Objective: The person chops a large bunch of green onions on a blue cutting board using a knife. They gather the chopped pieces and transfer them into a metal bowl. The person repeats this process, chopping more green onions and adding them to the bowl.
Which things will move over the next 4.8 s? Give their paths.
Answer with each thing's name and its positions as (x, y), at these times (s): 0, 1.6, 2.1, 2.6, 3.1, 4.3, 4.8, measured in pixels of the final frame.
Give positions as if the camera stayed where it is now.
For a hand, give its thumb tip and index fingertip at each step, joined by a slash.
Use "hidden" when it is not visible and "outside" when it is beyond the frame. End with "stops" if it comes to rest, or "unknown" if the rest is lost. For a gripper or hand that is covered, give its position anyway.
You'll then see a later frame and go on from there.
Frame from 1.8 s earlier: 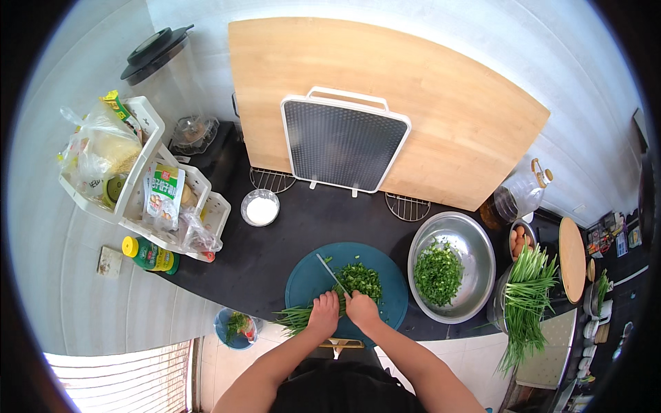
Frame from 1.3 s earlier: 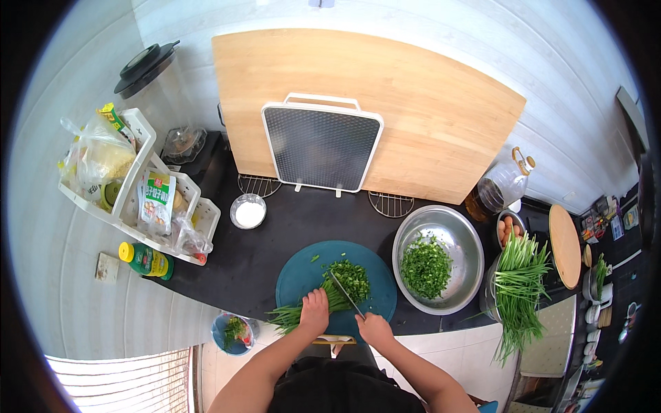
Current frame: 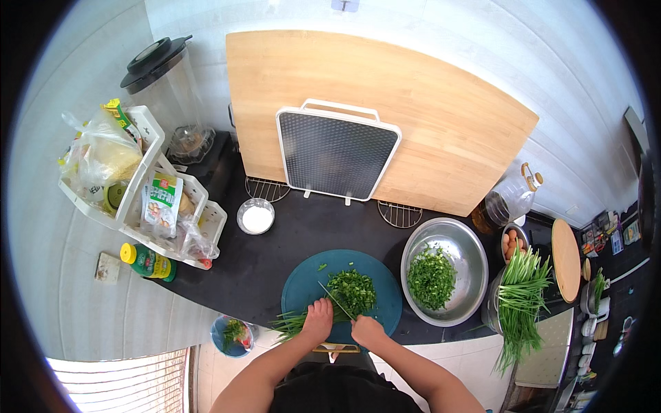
kitchen knife: (339, 305) (342, 291) (346, 302) (334, 304) (325, 281) (354, 294) (337, 305)
right hand: (352, 322)/(358, 326) (350, 312)/(354, 317) (358, 322)/(363, 324) (345, 319)/(356, 326) (335, 300)/(343, 309) (360, 314)/(367, 322) (351, 321)/(359, 326)

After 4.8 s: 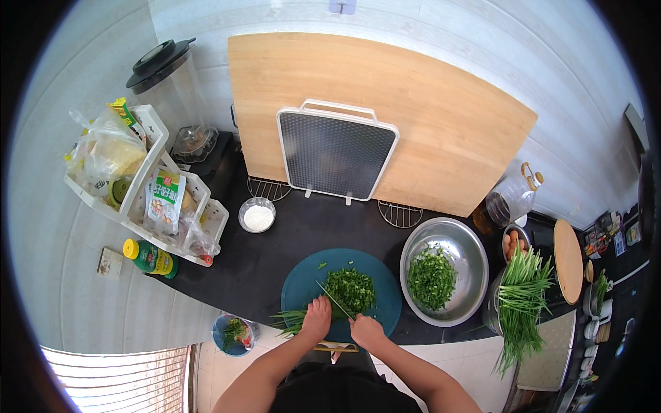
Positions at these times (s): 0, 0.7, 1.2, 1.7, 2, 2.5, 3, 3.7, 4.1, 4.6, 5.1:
kitchen knife: (337, 304) (328, 275) (348, 303) (339, 301) (347, 300) (335, 302) (323, 292) (334, 276) (347, 303) (332, 298) (341, 308)
right hand: (350, 319)/(358, 326) (334, 294)/(342, 301) (358, 323)/(366, 330) (350, 320)/(357, 325) (354, 321)/(363, 327) (348, 319)/(355, 325) (338, 310)/(343, 313) (340, 295)/(347, 302) (355, 323)/(364, 331) (343, 317)/(349, 323) (351, 325)/(361, 331)

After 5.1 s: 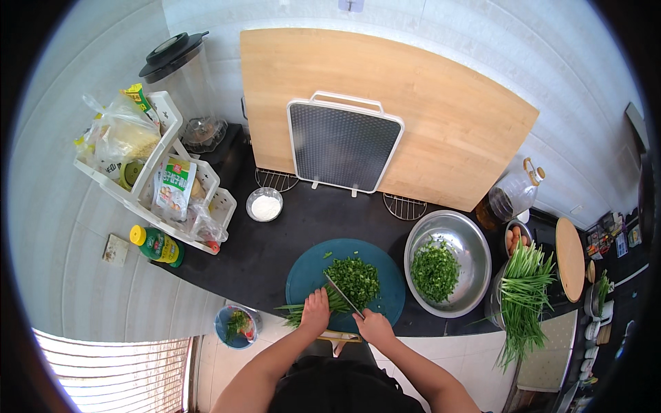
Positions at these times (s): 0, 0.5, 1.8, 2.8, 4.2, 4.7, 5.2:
kitchen knife: (345, 297) (337, 295) (354, 275) (329, 278) (331, 289) (324, 282) (330, 268)
right hand: (355, 315)/(365, 321) (348, 312)/(356, 318) (362, 297)/(369, 304) (340, 298)/(348, 307) (343, 307)/(351, 313) (337, 299)/(345, 304) (337, 286)/(345, 292)

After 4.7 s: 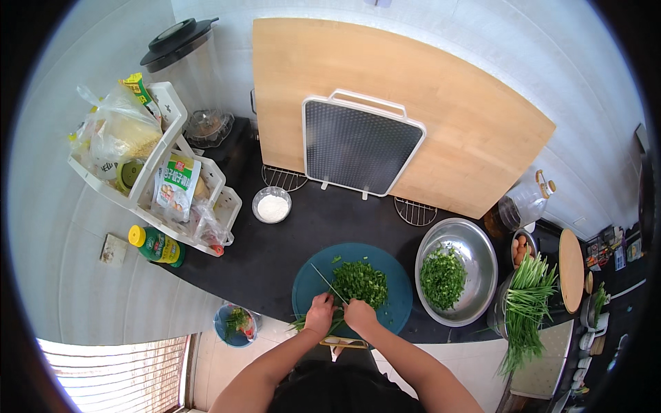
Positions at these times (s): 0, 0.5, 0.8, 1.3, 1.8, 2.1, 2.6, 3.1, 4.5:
kitchen knife: (330, 286) (338, 272) (351, 289) (339, 299) (327, 287) (330, 289) (351, 270) (352, 305) (380, 286)
left hand: (334, 308)/(333, 298) (334, 309)/(333, 297) (332, 309)/(329, 297) (331, 306)/(332, 302) (329, 309)/(331, 305) (330, 306)/(331, 302) (332, 308)/(332, 299) (339, 324)/(331, 298) (345, 308)/(347, 304)
right hand: (344, 305)/(351, 310) (345, 292)/(352, 298) (360, 311)/(368, 317) (352, 317)/(360, 323) (342, 307)/(347, 311) (343, 308)/(349, 313) (354, 294)/(359, 299) (361, 326)/(368, 332) (385, 310)/(390, 314)

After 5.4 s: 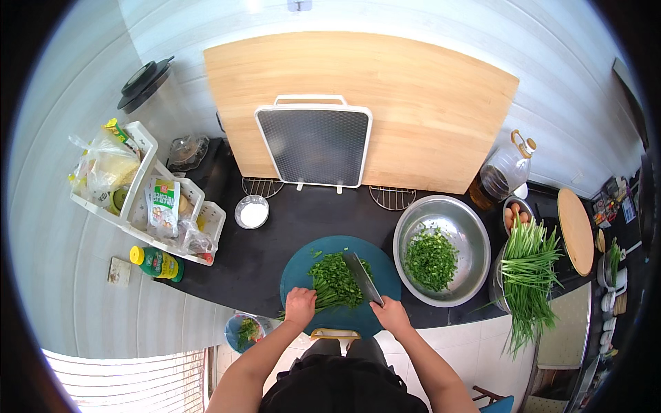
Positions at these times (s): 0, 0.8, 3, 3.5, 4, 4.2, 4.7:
kitchen knife: (364, 280) (336, 292) (315, 285) (338, 276) (338, 294) (335, 299) (341, 291)
left hand: (316, 298)/(314, 296) (327, 300)/(320, 287) (322, 303)/(325, 299) (329, 307)/(320, 291) (326, 309)/(321, 295) (325, 308)/(323, 298) (322, 303)/(321, 296)
right hand: (373, 302)/(379, 307) (348, 309)/(359, 315) (332, 300)/(338, 303) (349, 295)/(358, 300) (350, 312)/(359, 318) (347, 314)/(355, 318) (352, 309)/(361, 314)

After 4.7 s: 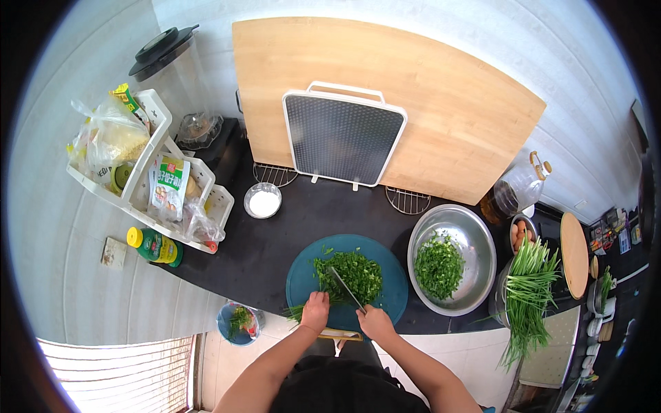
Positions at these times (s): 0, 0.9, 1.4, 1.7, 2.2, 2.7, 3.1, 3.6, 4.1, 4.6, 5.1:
kitchen knife: (348, 291) (352, 285) (346, 293) (340, 294) (332, 280) (339, 296) (324, 280) (347, 282) (345, 294) (334, 297) (335, 277)
right hand: (358, 311)/(366, 316) (361, 305)/(368, 310) (356, 310)/(364, 315) (354, 311)/(361, 316) (344, 300)/(350, 302) (351, 313)/(359, 318) (339, 302)/(344, 304) (357, 306)/(362, 308) (355, 312)/(363, 314) (347, 314)/(356, 319) (344, 298)/(350, 302)

